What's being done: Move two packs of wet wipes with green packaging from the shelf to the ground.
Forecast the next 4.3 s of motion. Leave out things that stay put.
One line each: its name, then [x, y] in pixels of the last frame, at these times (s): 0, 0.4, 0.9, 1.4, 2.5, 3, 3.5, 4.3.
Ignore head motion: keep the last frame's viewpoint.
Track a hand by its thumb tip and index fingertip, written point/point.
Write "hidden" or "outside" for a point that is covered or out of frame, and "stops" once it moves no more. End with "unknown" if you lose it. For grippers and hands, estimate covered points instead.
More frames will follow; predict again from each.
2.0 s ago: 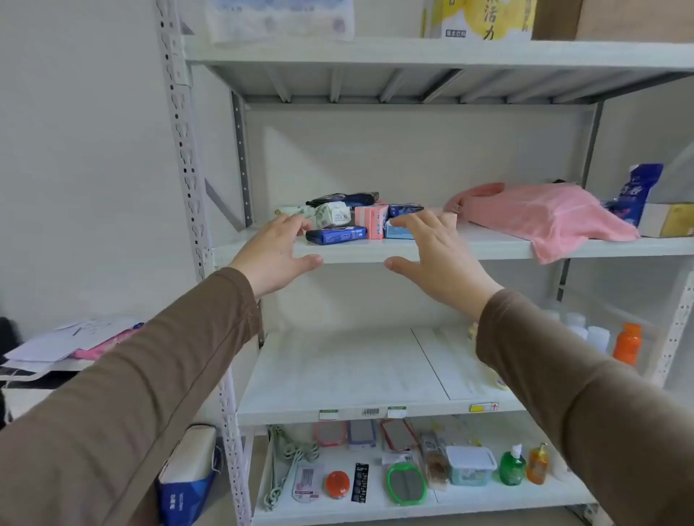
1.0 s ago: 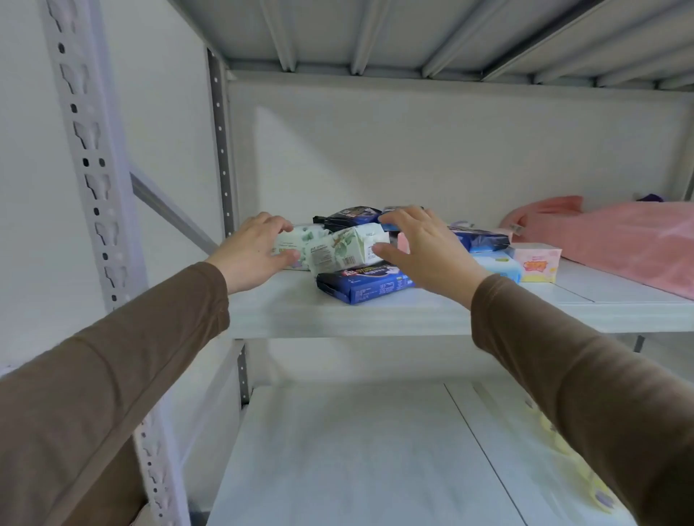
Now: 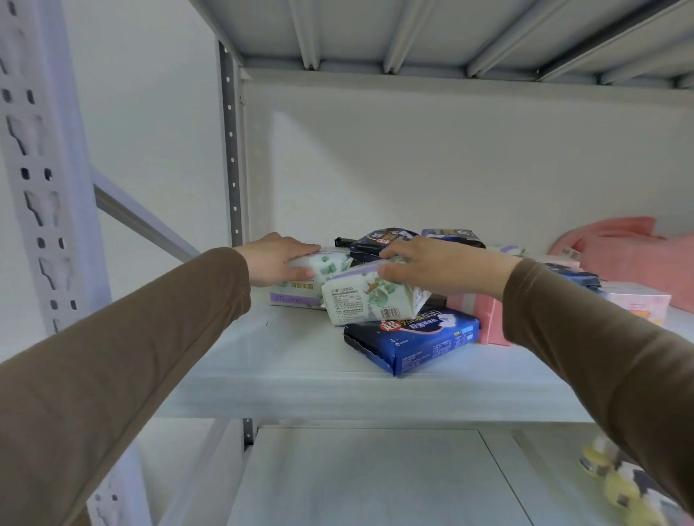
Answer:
green wet wipes pack: [307, 280] [271, 282] [265, 284] [268, 285] [154, 340] hidden hidden outside
green wet wipes pack: [372, 294] [356, 284] [354, 288] [355, 291] [397, 305] outside outside outside
left hand: [315, 271]/[318, 245] [279, 275]/[279, 250] [265, 286]/[258, 259] [267, 292]/[260, 263] [194, 329]/[196, 253] outside outside outside
right hand: [381, 272]/[380, 260] [383, 289]/[359, 240] [368, 290]/[367, 254] [369, 305]/[362, 270] [420, 325]/[405, 252] outside/[406, 485] outside outside

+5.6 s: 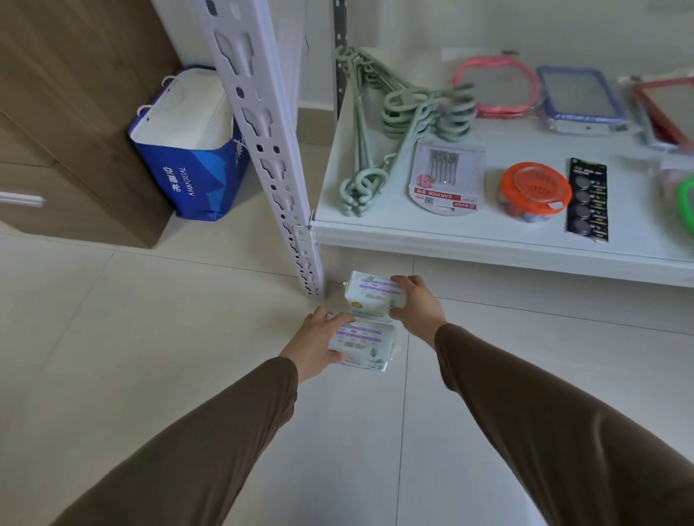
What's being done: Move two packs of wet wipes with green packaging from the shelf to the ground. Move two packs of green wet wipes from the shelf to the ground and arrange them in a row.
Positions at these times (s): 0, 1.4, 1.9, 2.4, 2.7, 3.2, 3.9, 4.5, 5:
green wet wipes pack: [363, 343] [380, 346] hidden hidden hidden hidden hidden hidden hidden
left hand: [343, 354]/[353, 318] [347, 345]/[346, 296] [343, 357]/[347, 289] unknown
right hand: [393, 313]/[393, 280] [400, 303]/[391, 271] [434, 325]/[414, 279] unknown

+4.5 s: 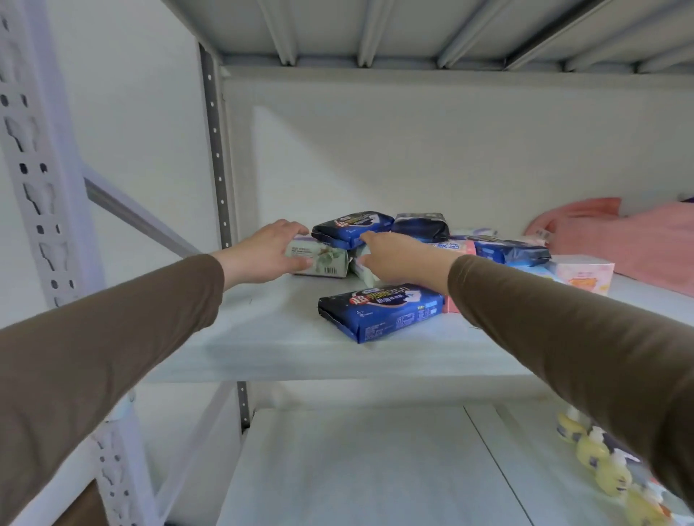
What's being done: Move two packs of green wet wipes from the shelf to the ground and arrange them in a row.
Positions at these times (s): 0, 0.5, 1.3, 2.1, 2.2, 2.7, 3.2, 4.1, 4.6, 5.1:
green wet wipes pack: [319, 257] [319, 260] [273, 273] [253, 267] [252, 263] [251, 256] [251, 257] [237, 225] [225, 231] [192, 486]
green wet wipes pack: [365, 269] [378, 265] [348, 262] [357, 260] [354, 259] [353, 258] [355, 267] [337, 237] [375, 250] outside
left hand: [313, 260]/[307, 229] [304, 236]/[303, 226] [266, 256]/[267, 246] [269, 261]/[245, 253] [262, 259]/[245, 244] [241, 259]/[242, 227] [253, 245]/[240, 236] [235, 233]/[209, 204] [216, 250]/[177, 200] outside/[135, 471]
right hand: [366, 255]/[368, 249] [389, 247]/[385, 252] [353, 264]/[340, 225] [347, 252]/[351, 227] [349, 254]/[351, 236] [354, 233]/[354, 229] [345, 243]/[361, 260] [327, 248]/[346, 225] [374, 283]/[388, 213] outside/[436, 511]

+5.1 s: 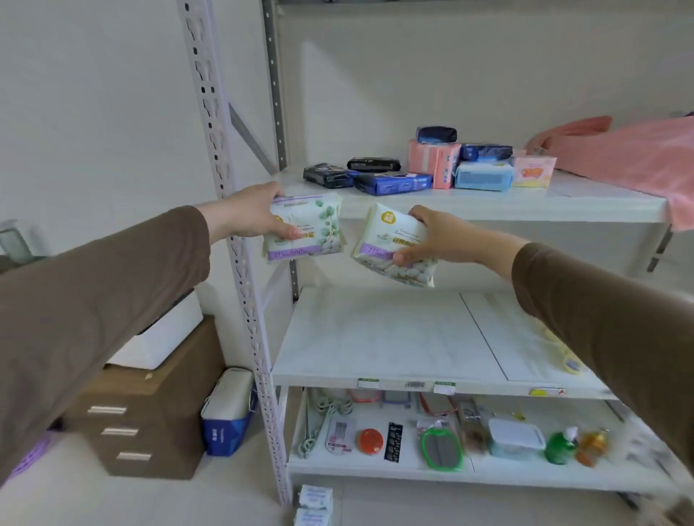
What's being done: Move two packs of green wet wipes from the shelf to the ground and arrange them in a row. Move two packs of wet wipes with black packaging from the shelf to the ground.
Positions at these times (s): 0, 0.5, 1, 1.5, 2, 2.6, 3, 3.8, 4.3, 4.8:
green wet wipes pack: [304, 227] [246, 354] [247, 441] [265, 496] outside outside outside outside [291, 517] [291, 517]
green wet wipes pack: [396, 245] [327, 361] [316, 447] [312, 509] outside outside outside outside outside outside
left hand: [305, 235]/[287, 209] [255, 363]/[246, 332] [251, 459]/[243, 428] [263, 522]/[262, 492] outside outside outside outside [288, 524]/[294, 494] [296, 405]/[306, 371]
right hand: [392, 259]/[402, 232] [340, 365]/[348, 330] [327, 469]/[329, 438] outside/[326, 498] outside outside outside outside outside/[320, 501] [327, 402]/[329, 382]

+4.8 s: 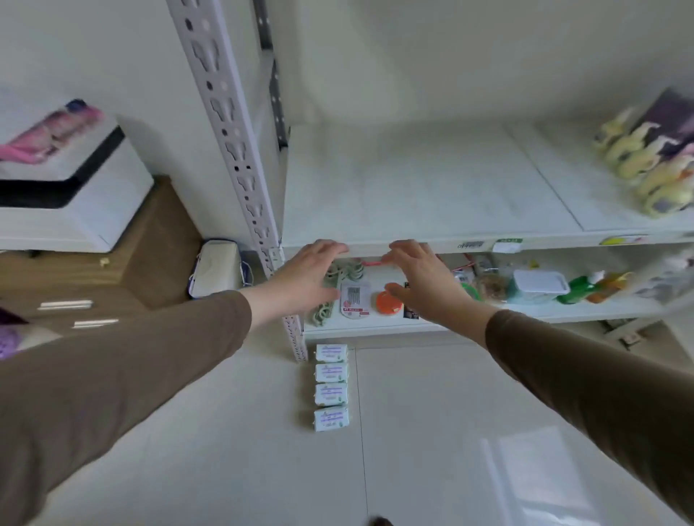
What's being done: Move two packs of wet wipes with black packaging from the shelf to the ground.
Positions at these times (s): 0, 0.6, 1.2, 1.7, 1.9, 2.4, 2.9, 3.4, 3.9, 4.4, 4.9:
left hand: [342, 292]/[347, 244] outside outside outside outside outside outside outside outside outside outside
right hand: [388, 284]/[383, 257] outside outside outside outside outside outside outside outside outside outside

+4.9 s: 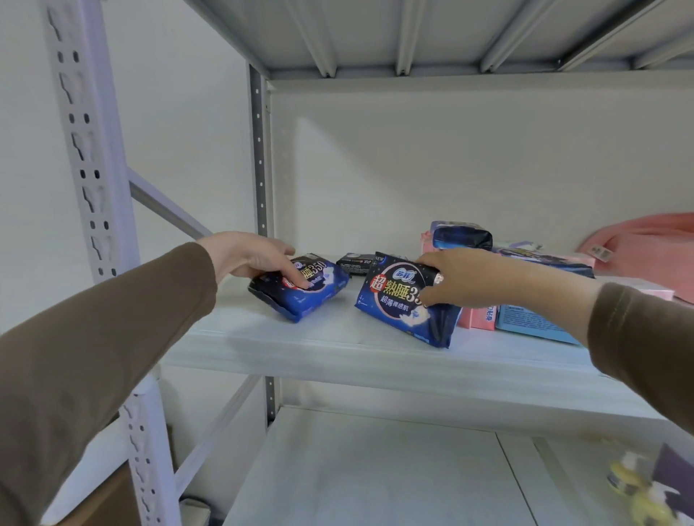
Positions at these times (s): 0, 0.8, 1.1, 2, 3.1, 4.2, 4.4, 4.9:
black and blue wipes pack: [409, 299] [421, 305] [434, 370] outside outside outside outside outside
black and blue wipes pack: [300, 286] [279, 289] [284, 329] outside outside outside stops
left hand: [308, 289]/[296, 261] [266, 290]/[273, 269] [269, 325]/[277, 294] outside outside outside outside outside
right hand: [416, 294]/[416, 277] [442, 303]/[431, 281] [478, 375]/[462, 348] outside outside outside outside outside

